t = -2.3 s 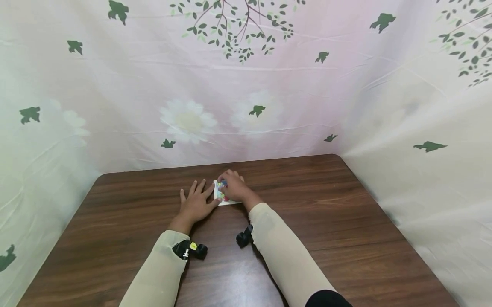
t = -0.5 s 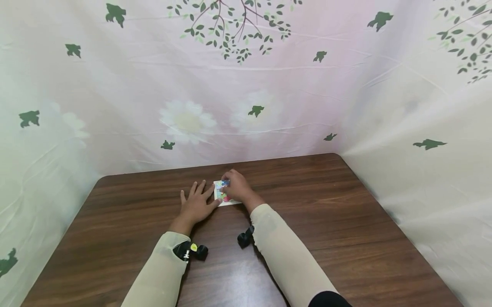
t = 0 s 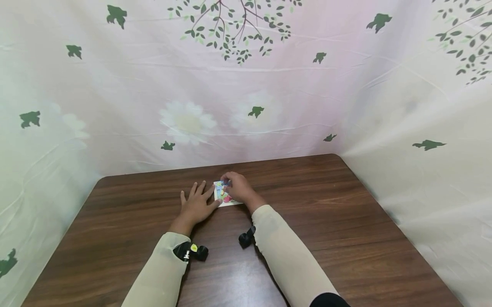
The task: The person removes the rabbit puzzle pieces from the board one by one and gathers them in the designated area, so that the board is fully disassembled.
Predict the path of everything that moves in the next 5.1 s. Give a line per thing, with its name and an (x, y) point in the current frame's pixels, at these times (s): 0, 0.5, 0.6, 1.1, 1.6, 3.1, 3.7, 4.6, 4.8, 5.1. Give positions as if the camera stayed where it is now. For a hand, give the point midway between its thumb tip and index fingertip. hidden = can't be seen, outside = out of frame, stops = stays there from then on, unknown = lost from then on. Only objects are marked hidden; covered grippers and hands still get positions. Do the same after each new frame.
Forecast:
green and blue corner puzzle piece: (220, 186) (220, 185) (219, 185) (220, 182) (221, 182) (221, 181) (224, 178) (244, 177) (245, 178) (248, 179)
right hand: (225, 185) (225, 184) (224, 184) (225, 181) (226, 180) (227, 181) (229, 177) (250, 177) (252, 177) (254, 179)

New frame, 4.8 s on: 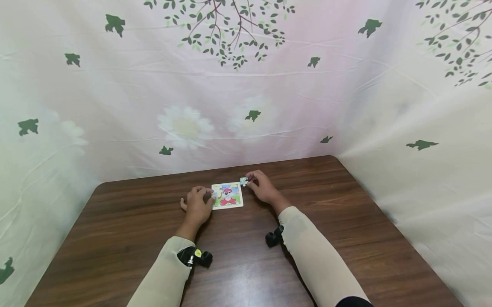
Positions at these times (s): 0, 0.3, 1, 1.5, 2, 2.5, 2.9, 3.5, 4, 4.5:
right hand: (250, 180) (252, 181) (253, 185) (250, 187) (250, 185) (250, 186) (248, 182) (232, 183) (226, 185) (223, 190)

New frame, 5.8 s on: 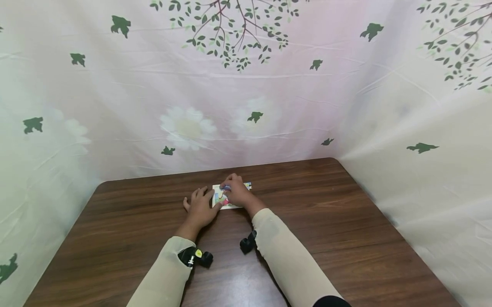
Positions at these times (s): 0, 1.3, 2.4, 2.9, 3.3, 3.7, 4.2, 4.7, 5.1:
blue and pink edge puzzle piece: (227, 188) (227, 188) (228, 189) (237, 187) (243, 185) (250, 183) (256, 184) stops
right hand: (224, 192) (225, 190) (227, 191) (239, 188) (247, 187) (255, 185) (260, 184) stops

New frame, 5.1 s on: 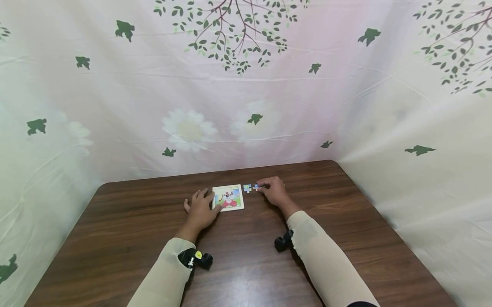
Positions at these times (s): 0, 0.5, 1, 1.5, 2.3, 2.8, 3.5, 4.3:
right hand: (260, 188) (260, 186) (255, 184) (243, 185) (233, 194) (233, 194) (233, 194) (237, 190)

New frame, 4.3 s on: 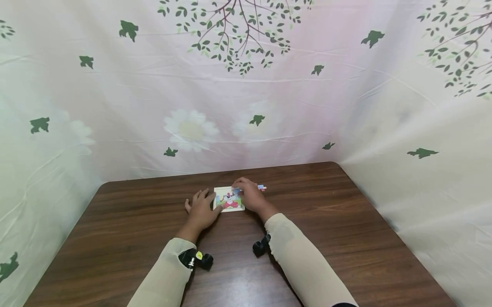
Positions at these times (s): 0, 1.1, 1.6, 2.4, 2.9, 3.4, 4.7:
blue and yellow corner puzzle piece: (237, 190) (249, 187) (259, 186) (269, 186) stops
right hand: (238, 191) (252, 187) (263, 185) (274, 184) (276, 185) (273, 187) (263, 184)

